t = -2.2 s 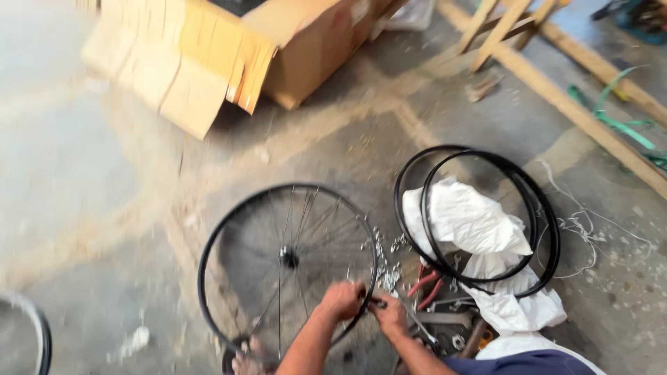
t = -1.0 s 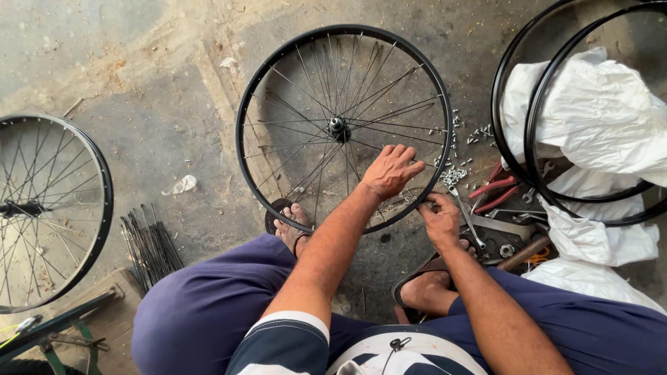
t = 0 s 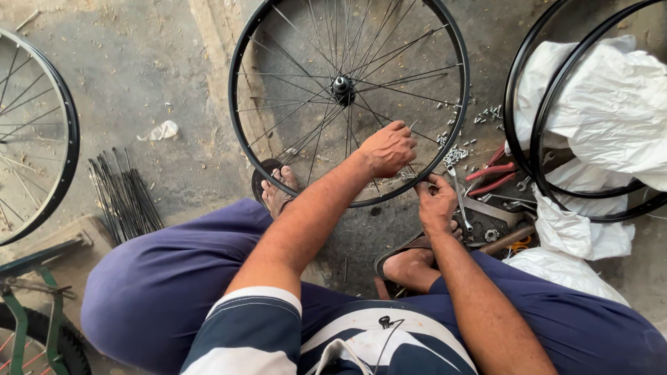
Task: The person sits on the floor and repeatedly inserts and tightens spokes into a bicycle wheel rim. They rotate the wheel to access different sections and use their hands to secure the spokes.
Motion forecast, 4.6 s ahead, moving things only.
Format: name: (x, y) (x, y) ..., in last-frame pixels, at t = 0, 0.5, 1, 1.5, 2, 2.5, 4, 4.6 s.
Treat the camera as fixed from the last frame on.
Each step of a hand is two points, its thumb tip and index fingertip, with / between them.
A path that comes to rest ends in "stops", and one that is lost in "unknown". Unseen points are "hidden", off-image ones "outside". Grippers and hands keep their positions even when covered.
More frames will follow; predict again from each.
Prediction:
left hand: (403, 159)/(401, 160) (410, 175)/(411, 179) (405, 181)/(412, 180) (408, 182)/(411, 180) (406, 179)/(411, 179) (424, 179)/(424, 166) (404, 176)/(415, 165) (403, 175)/(414, 169)
right hand: (418, 181)/(420, 177) (414, 185)/(419, 180) (413, 188)/(418, 185) (413, 188)/(417, 180) (413, 187)/(416, 182) (417, 182)/(425, 178) (464, 187)/(463, 178) (495, 179)/(490, 170)

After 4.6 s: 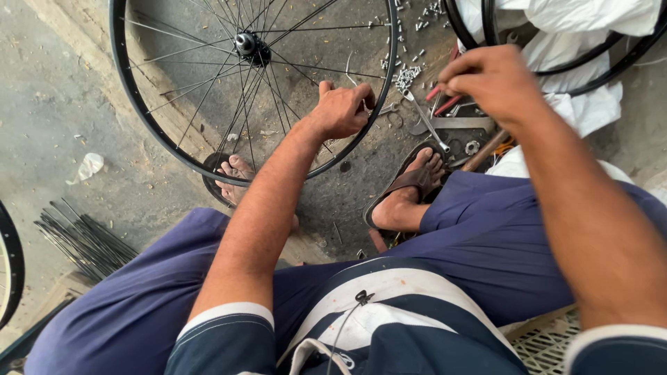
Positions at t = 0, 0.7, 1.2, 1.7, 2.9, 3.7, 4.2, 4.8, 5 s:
black spoked bicycle wheel: (252, 48) (259, 40) (258, 36) outside outside outside (286, 79) (257, 19) (251, 19)
left hand: (360, 115)/(370, 104) (360, 111)/(364, 99) (357, 103)/(358, 92) outside (256, 70)/(226, 46) (250, 40)/(242, 13) (257, 72)/(262, 60) outside outside
right hand: (455, 85)/(447, 77) (443, 91)/(433, 85) (456, 32)/(451, 20) outside (271, 58)/(261, 45) (285, 65)/(280, 48) (354, 61)/(352, 42) (309, 87)/(325, 78) (301, 93)/(317, 85)

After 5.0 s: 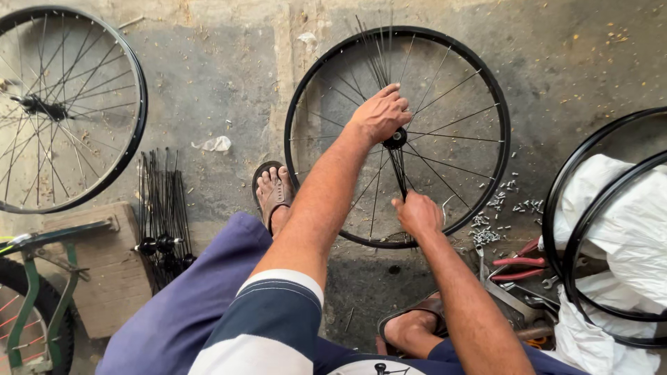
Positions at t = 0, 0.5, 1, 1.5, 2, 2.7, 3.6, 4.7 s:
left hand: (400, 118)/(402, 121) (394, 180)/(371, 155) (391, 176)/(377, 151) (386, 173)/(378, 162) (382, 168)/(374, 158) (384, 174)/(373, 158) (379, 169)/(376, 162) (373, 179)/(372, 183)
right hand: (394, 202)/(408, 203) (375, 220)/(385, 215) (394, 158)/(398, 160) (392, 168)/(390, 166) (386, 166)/(384, 165) (392, 177)/(399, 179) (375, 175)/(374, 177) (381, 242)/(387, 244)

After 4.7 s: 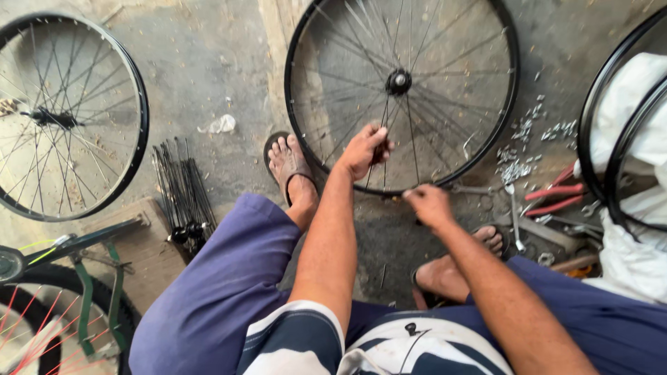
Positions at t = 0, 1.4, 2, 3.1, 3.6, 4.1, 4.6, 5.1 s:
black spoked bicycle wheel: (400, 81) (405, 83) (406, 84) (387, 88) (397, 89) (395, 90) (393, 91) (384, 92)
left hand: (387, 127)/(387, 132) (422, 146)/(413, 142) (423, 145)/(413, 140) (454, 165)/(443, 159) (461, 171)/(449, 162) (461, 172)/(448, 163) (460, 176)/(447, 164) (450, 179)/(437, 162)
right hand: (405, 193)/(412, 194) (463, 176)/(472, 178) (465, 176)/(474, 177) (499, 184)/(494, 180) (472, 193)/(472, 186) (468, 188)/(484, 182) (463, 188)/(469, 179) (448, 192)/(450, 182)

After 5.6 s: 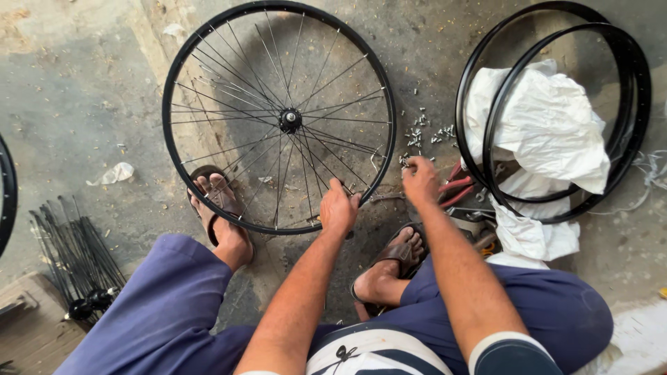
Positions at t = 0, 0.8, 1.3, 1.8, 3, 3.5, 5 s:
handful of silver spoke nipples: (410, 165) (410, 175) (436, 173) hidden hidden hidden hidden
left hand: (359, 194)/(339, 183) (353, 203)/(351, 203) (352, 200)/(350, 204) (353, 199)/(350, 202) (327, 188)/(318, 187) (330, 203)/(320, 197) (359, 184)/(346, 174)
right hand: (402, 167)/(408, 157) (408, 175)/(406, 169) (443, 163)/(440, 163) (417, 168)/(414, 163) (378, 190)/(370, 187) (382, 184)/(373, 190) (378, 197)/(380, 191)

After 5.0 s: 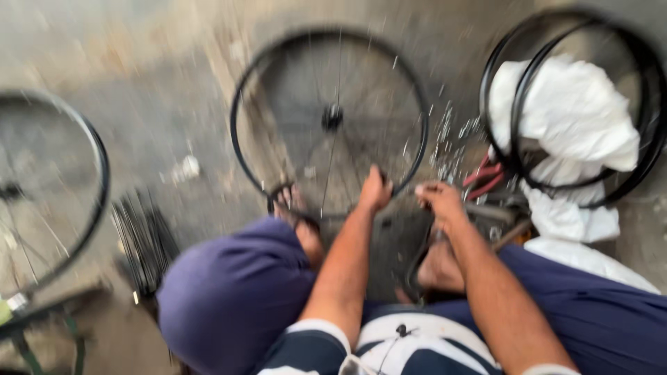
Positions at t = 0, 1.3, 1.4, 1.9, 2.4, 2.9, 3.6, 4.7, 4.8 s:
handful of silver spoke nipples: hidden (409, 204) (405, 204) (414, 202) (422, 199) (423, 199) (419, 199) stops
left hand: (396, 177)/(383, 169) (390, 190)/(384, 182) (390, 189)/(384, 181) (397, 186)/(390, 179) (402, 185)/(395, 178) (402, 186)/(394, 178) (404, 186)/(389, 177) stops
right hand: (414, 187)/(415, 183) (394, 197)/(394, 193) (390, 200)/(390, 196) (403, 199)/(402, 194) (409, 196)/(409, 190) (408, 196)/(408, 193) (403, 200)/(407, 196) stops

